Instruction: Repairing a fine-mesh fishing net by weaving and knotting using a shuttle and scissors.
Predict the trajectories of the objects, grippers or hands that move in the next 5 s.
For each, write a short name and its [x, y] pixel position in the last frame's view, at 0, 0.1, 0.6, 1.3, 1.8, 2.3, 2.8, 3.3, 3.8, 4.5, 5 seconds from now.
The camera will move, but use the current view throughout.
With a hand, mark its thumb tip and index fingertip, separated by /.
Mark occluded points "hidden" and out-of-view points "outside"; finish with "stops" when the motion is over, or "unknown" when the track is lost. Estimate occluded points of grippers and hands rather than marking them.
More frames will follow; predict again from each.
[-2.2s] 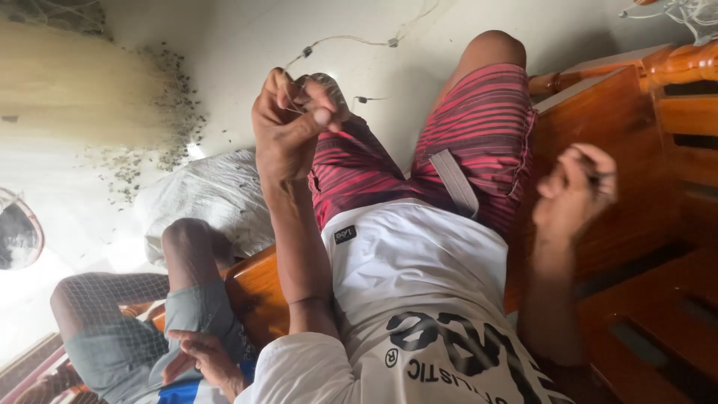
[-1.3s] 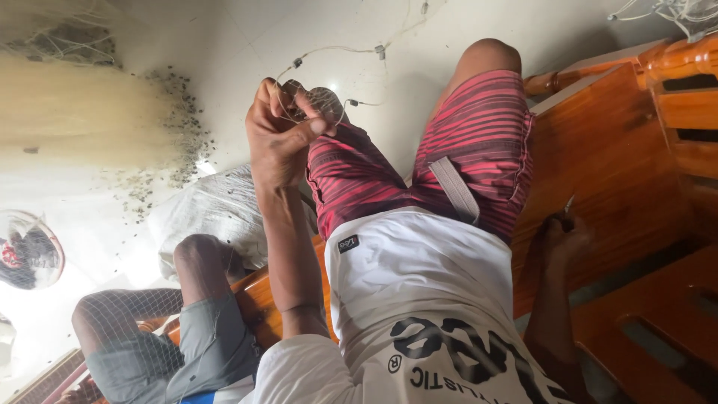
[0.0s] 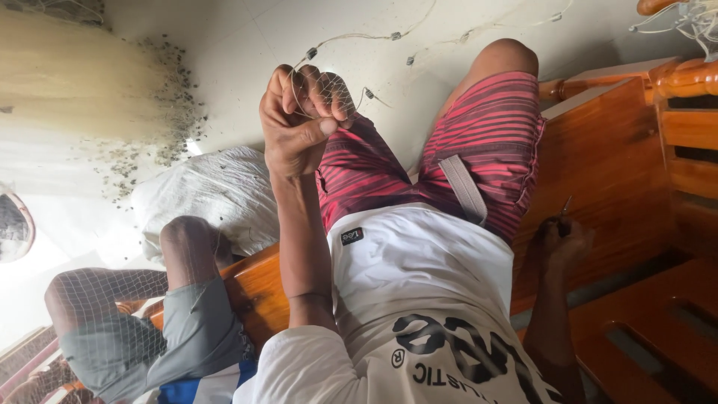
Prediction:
fine-mesh fishing net with weighted line: [328, 90] [325, 88] [320, 82] [304, 55] [311, 56] [314, 78] [311, 112] [315, 127] [322, 127] [315, 110] [318, 113]
small black-handled scissors: [562, 220] [562, 220] [562, 220] [560, 216] [537, 206] [577, 193] [373, 226] [366, 202] [369, 199] [400, 151] [383, 152]
slim metal tweezer-like net tool: hidden hidden hidden hidden hidden [608, 219] [413, 213] [406, 191] [408, 189] [436, 195] [413, 201]
left hand: [336, 124]/[290, 110] [337, 123]/[291, 109] [328, 110]/[287, 98] [312, 79]/[273, 71] [322, 77]/[280, 74] [321, 99]/[282, 94] [321, 146]/[281, 134] [323, 164]/[282, 142] [331, 161]/[285, 139] [328, 143]/[284, 138] [331, 145]/[284, 134]
right hand: [558, 227]/[559, 220] [556, 225]/[560, 218] [551, 219]/[548, 221] [553, 217]/[561, 214] [523, 204]/[524, 190] [565, 215]/[576, 179] [401, 247]/[359, 217] [389, 217]/[349, 191] [386, 217]/[351, 189] [409, 164]/[412, 130] [392, 165]/[394, 135]

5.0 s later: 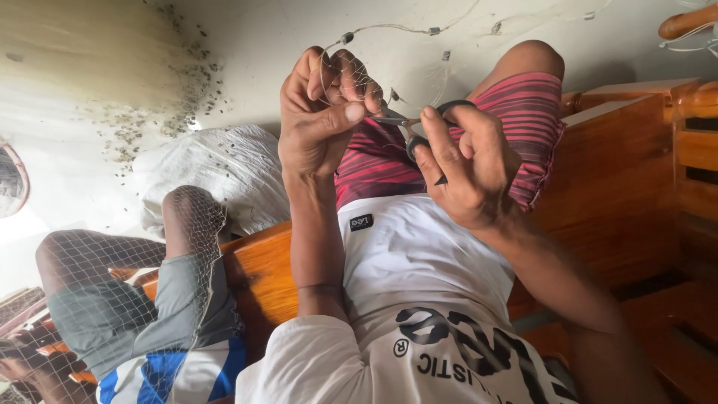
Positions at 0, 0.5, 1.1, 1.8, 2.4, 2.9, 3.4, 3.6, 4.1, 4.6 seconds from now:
fine-mesh fishing net with weighted line: [355, 79] [357, 67] [359, 62] [363, 62] [365, 59] [374, 65] [379, 72] [390, 72] [394, 84] [396, 85]
small black-handled scissors: [417, 126] [420, 116] [417, 103] [418, 102] [420, 105] [591, 214] [585, 224] stops
slim metal tweezer-like net tool: [440, 181] [439, 177] [435, 166] [434, 164] hidden hidden [663, 216] [632, 162] [442, 117] [411, 119]
left hand: [364, 114]/[317, 97] [374, 98]/[322, 97] [377, 89]/[327, 89] [376, 87]/[327, 88] [376, 82]/[329, 87] [382, 86]/[342, 83] [388, 94]/[352, 84] [396, 94]/[363, 82] [395, 112]/[369, 87] [402, 116]/[367, 92]
right hand: [422, 142]/[429, 111] [422, 137]/[430, 102] [424, 121]/[433, 92] [424, 119]/[430, 92] [440, 120]/[433, 97] [581, 209]/[594, 217] [690, 203]/[693, 199] [589, 154]/[531, 177] [437, 125]/[426, 110] [409, 127]/[408, 149]

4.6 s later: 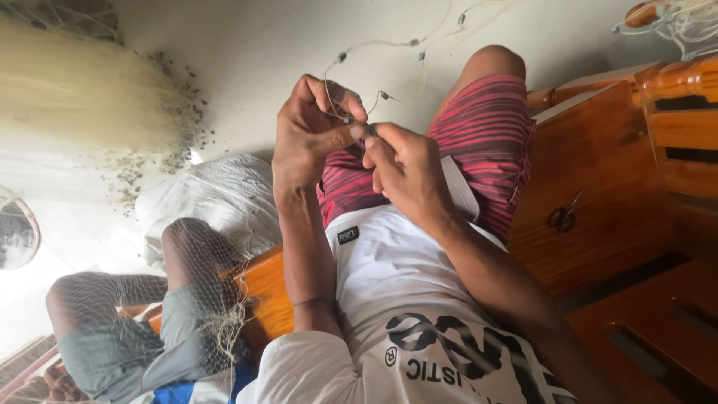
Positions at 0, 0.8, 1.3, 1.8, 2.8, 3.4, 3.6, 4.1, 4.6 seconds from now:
slim metal tweezer-like net tool: [371, 132] [376, 126] [427, 139] [444, 140] [460, 143] [371, 126] [367, 128] [350, 136] [343, 185]
left hand: [361, 130]/[326, 112] [371, 122]/[327, 109] [360, 122]/[322, 108] [358, 121]/[320, 108] [355, 117]/[315, 106] [357, 132]/[317, 110] [356, 137]/[316, 115] [359, 143]/[326, 117] [349, 138]/[315, 116]
right hand: [370, 139]/[373, 160] [374, 134]/[362, 142] [425, 124]/[414, 123] [461, 127]/[452, 122] [481, 133]/[472, 130] [378, 126]/[375, 118] [374, 131]/[377, 124] [361, 150]/[361, 121] [346, 227]/[332, 214]

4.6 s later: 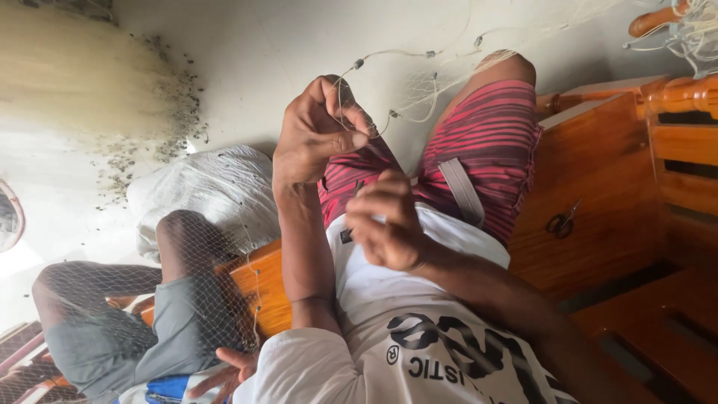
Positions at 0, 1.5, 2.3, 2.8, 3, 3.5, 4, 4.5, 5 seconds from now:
slim metal tweezer-like net tool: [359, 189] [381, 148] [377, 145] [374, 146] [375, 145] [377, 143] stops
right hand: [361, 232]/[347, 219] [393, 154]/[388, 142] [390, 151]/[386, 140] [387, 149]/[382, 138] [386, 148]/[383, 140] [392, 150]/[386, 139] [389, 152]/[384, 141] [393, 153]/[389, 139] [393, 151]/[384, 129]

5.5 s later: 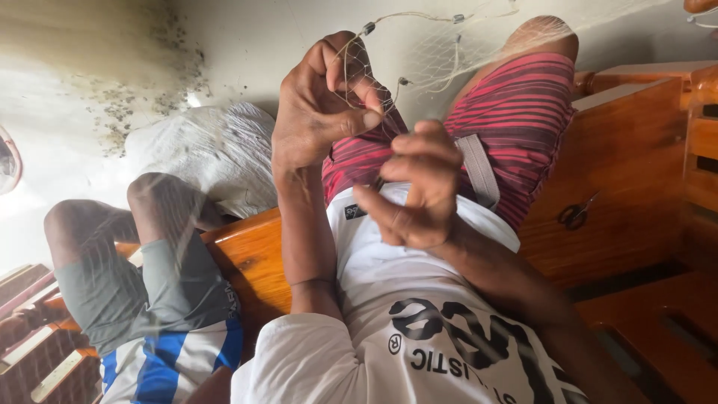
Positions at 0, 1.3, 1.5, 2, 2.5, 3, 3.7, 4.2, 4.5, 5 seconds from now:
fine-mesh fishing net with weighted line: [377, 88] [369, 84] [363, 74] [378, 77] [377, 79] [375, 89] stops
slim metal tweezer-like net tool: [377, 185] [499, 183] [530, 158] [411, 152] [265, 144] [392, 116] [345, 136] [432, 154] [407, 129] [391, 140]
left hand: [381, 114]/[333, 90] [360, 110]/[311, 98] [349, 108]/[301, 86] [382, 126]/[337, 98] [364, 98]/[335, 98] [367, 114]/[336, 87] [373, 114]/[344, 94] [375, 111]/[341, 94] [374, 112]/[342, 93] [369, 106]/[335, 93]
right hand: [365, 196]/[355, 196] [498, 194]/[494, 183] [530, 172]/[533, 156] [409, 245]/[372, 225] [283, 153]/[260, 128] [409, 118]/[399, 112] [357, 142]/[342, 129] [434, 191]/[436, 181] [416, 128]/[404, 121] [403, 137]/[391, 140]

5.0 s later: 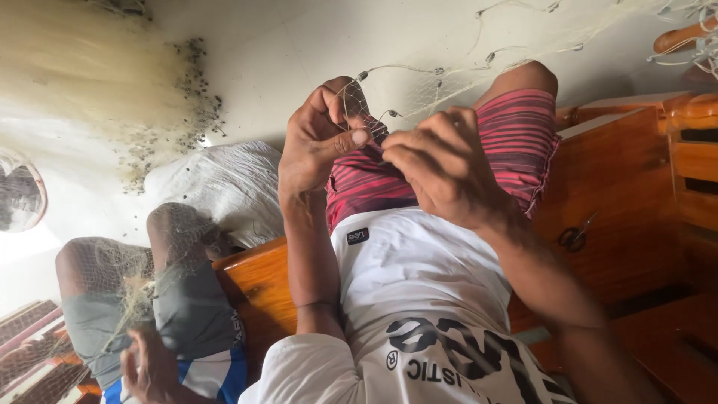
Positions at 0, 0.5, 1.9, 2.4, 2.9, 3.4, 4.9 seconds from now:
slim metal tweezer-like net tool: [385, 156] [383, 138] [381, 140] [379, 149] [396, 138] [442, 164] hidden
left hand: [367, 133]/[338, 122] [370, 136]/[340, 122] [369, 146]/[337, 134] [370, 146]/[338, 134] [380, 136]/[353, 126] [361, 127]/[343, 123] [366, 147]/[340, 125]
right hand: [395, 153]/[385, 157] [399, 139]/[389, 140] [394, 146]/[379, 144] [392, 150]/[383, 148] [383, 160]/[381, 137] [450, 170]/[444, 156] [352, 237]/[338, 234]

